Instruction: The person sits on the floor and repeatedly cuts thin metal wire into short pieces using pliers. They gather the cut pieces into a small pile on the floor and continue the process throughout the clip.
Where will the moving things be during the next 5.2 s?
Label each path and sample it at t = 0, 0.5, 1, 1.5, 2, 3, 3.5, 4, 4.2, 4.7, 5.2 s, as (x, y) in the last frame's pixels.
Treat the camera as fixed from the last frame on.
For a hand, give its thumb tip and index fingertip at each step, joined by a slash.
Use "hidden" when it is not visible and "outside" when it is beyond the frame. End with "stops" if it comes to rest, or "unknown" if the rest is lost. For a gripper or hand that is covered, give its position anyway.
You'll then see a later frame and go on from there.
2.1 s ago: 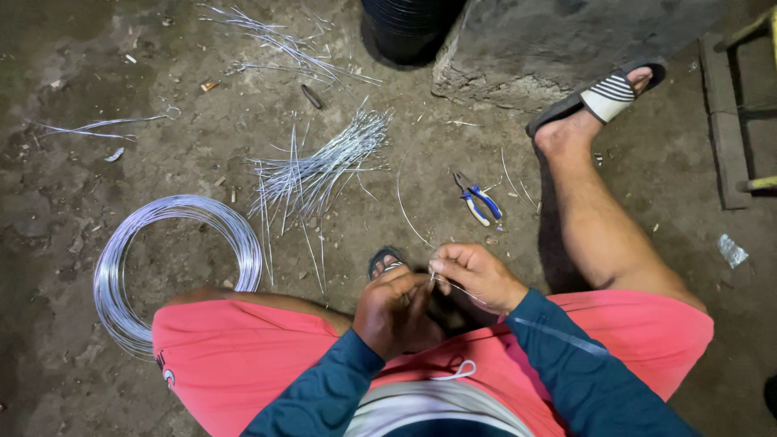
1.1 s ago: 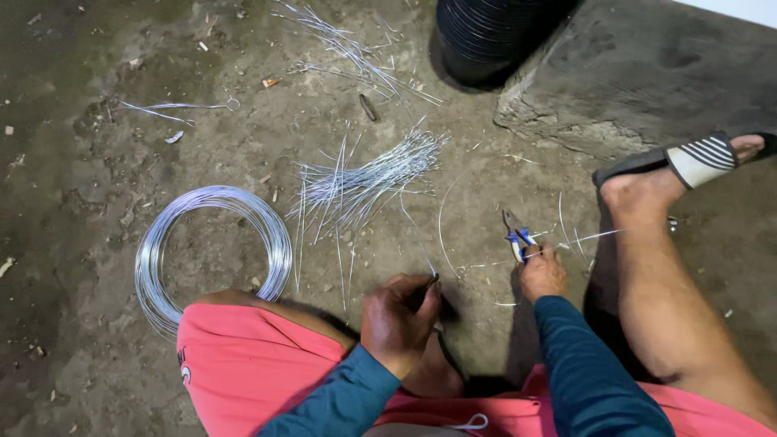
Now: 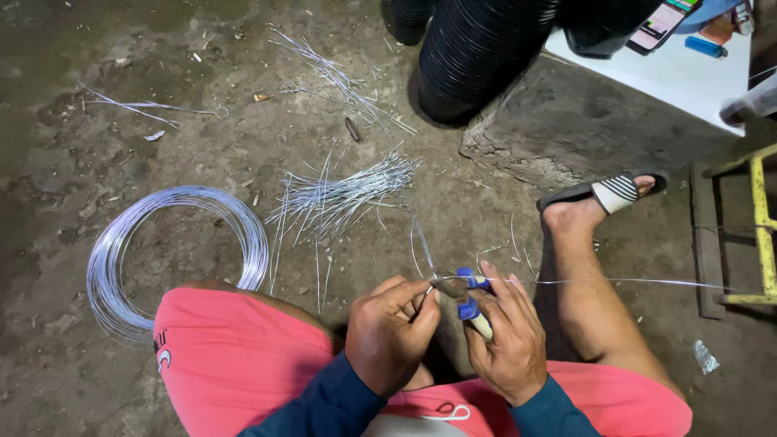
blue and white pliers: (467, 295) (481, 320) (500, 327) (515, 353) (515, 355) (520, 361) (510, 357) (507, 372) (508, 373) (507, 357) (511, 328)
twisted multi-strand wire hanger: (433, 277) (436, 292) (442, 290) (454, 292) (454, 294) (458, 297) (457, 298) (457, 302) (457, 305) (457, 300) (446, 297)
left hand: (434, 298)/(432, 287) (441, 318)/(438, 313) (437, 311)/(438, 300) (433, 317)/(443, 303) (440, 316)/(446, 306) (443, 315)/(454, 328) (439, 314)/(453, 327) (439, 315)/(453, 330) (439, 319)/(452, 331) (441, 318)/(460, 323) (453, 328)/(466, 322)
right hand: (470, 318)/(472, 291) (475, 329)/(484, 305) (479, 342)/(473, 334) (489, 370)/(477, 362) (488, 372)/(492, 369) (480, 370)/(479, 355) (479, 370)/(470, 355) (473, 373)/(471, 362) (474, 374)/(475, 366) (475, 363)/(462, 349) (460, 343)/(455, 341)

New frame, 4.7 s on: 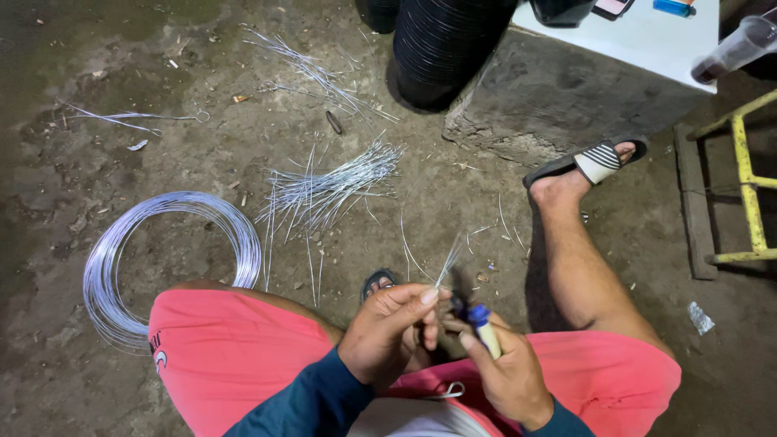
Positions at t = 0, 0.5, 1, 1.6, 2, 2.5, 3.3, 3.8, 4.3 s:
blue and white pliers: (475, 313) (476, 284) (466, 280) (462, 290) (468, 302) (482, 273) (508, 218) (505, 270) (483, 298)
twisted multi-strand wire hanger: (442, 277) (432, 276) (415, 269) (396, 252) (331, 173) (403, 233) (457, 260) (443, 246) (450, 252)
left hand: (428, 296)/(447, 299) (440, 305)/(454, 298) (426, 295)/(440, 296) (390, 254)/(401, 249) (328, 192)/(342, 183) (386, 215)/(399, 213) (446, 275)/(450, 275) (432, 263)/(437, 261) (440, 268)/(444, 267)
right hand: (467, 338)/(453, 325) (451, 320)/(446, 319) (454, 317)/(448, 321) (451, 323)/(450, 324) (458, 327)/(452, 329) (465, 299)/(465, 302) (478, 255)/(475, 251) (499, 291)/(494, 281) (485, 323)/(487, 304)

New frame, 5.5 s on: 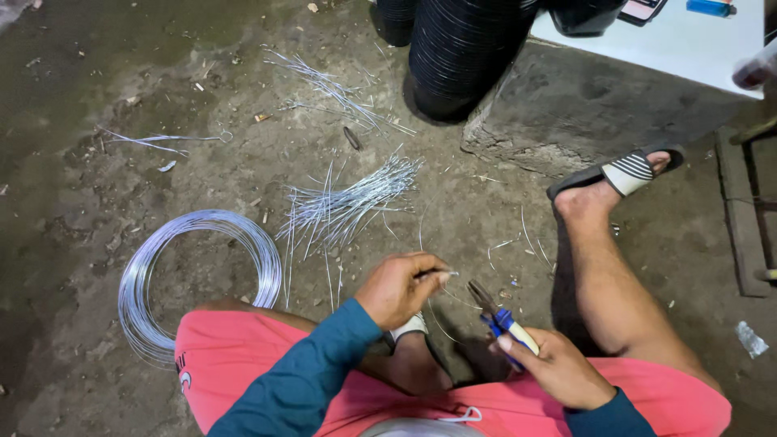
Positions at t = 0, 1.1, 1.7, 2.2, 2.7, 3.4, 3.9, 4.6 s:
blue and white pliers: (498, 319) (507, 289) stops
twisted multi-strand wire hanger: (447, 273) (347, 124) stops
single thin wire strand: (442, 328) (442, 328) (432, 264) (430, 265) (474, 302) (506, 285) (477, 295) (532, 293)
hooked wire piece: hidden hidden hidden (395, 186) (418, 164) (481, 250) (461, 239) (513, 264)
left hand: (444, 280)/(444, 275) (375, 262)/(373, 259) (382, 219)/(383, 204) (394, 201)/(398, 201) (412, 175)/(411, 168) (480, 257)/(488, 255) (455, 243)/(470, 245) (512, 272)/(520, 266)
right hand: (505, 347)/(499, 357) (509, 312)/(522, 297) (432, 288)/(426, 278) (436, 278)/(436, 269) (460, 240)/(462, 241) (491, 280)/(499, 271) (478, 294)/(478, 277) (531, 247)/(518, 244)

